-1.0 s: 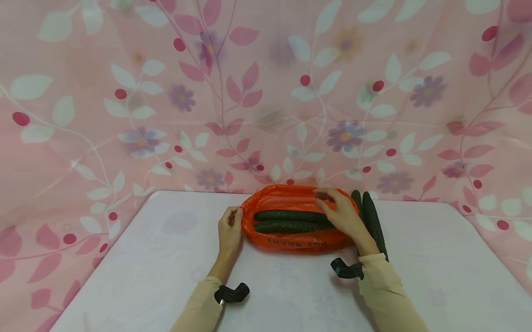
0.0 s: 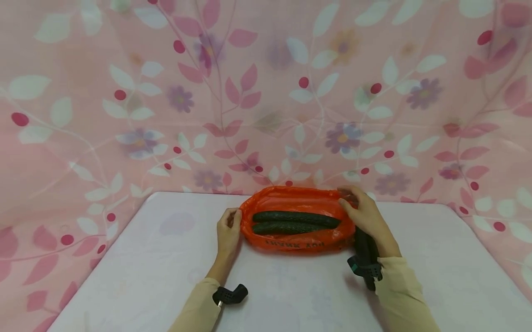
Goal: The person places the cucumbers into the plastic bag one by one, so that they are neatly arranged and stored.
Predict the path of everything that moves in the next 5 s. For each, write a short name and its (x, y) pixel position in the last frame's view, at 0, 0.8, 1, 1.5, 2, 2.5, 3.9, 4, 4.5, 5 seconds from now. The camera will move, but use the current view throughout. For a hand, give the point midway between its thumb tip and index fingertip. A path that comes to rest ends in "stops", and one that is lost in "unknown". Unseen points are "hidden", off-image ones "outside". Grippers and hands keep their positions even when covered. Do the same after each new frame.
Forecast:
long dark green cucumber: (373, 249) (373, 249) (373, 249) (373, 249) (376, 244) (376, 245) (378, 237) (379, 235) (382, 225) (385, 212)
right hand: (337, 195) (355, 198) (361, 201) (370, 215) (370, 226) (370, 225) (373, 214) (374, 211) (378, 200) (387, 190)

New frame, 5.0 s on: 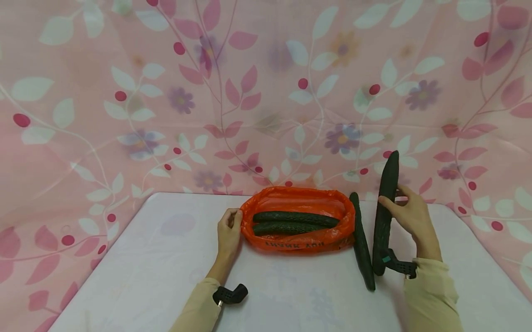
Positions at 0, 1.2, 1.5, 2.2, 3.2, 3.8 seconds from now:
long dark green cucumber: (384, 211) (412, 178) (423, 174) (420, 171) (375, 177) (351, 187)
right hand: (386, 190) (415, 172) (424, 170) (420, 168) (374, 175) (353, 181)

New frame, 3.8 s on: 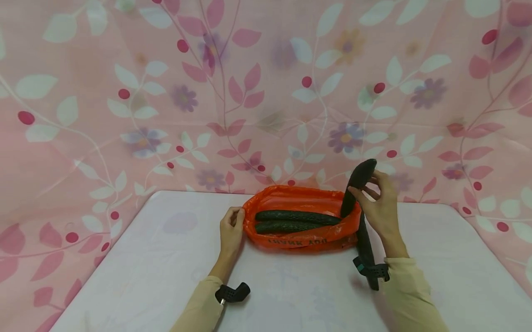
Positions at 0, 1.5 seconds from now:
long dark green cucumber: (355, 186) (312, 199)
right hand: (357, 180) (303, 201)

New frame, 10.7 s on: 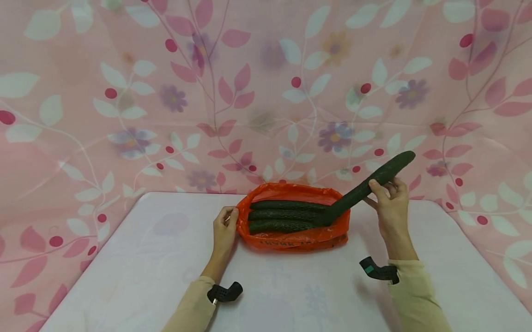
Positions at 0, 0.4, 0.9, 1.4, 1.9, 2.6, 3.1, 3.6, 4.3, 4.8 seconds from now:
long dark green cucumber: (366, 188) (352, 188) (347, 187) (335, 189) (322, 192) (312, 198) (297, 206) (288, 212) (284, 225) (284, 231)
right hand: (378, 178) (358, 181) (348, 183) (335, 185) (326, 191) (313, 198) (296, 208) (286, 214) (279, 226) (279, 232)

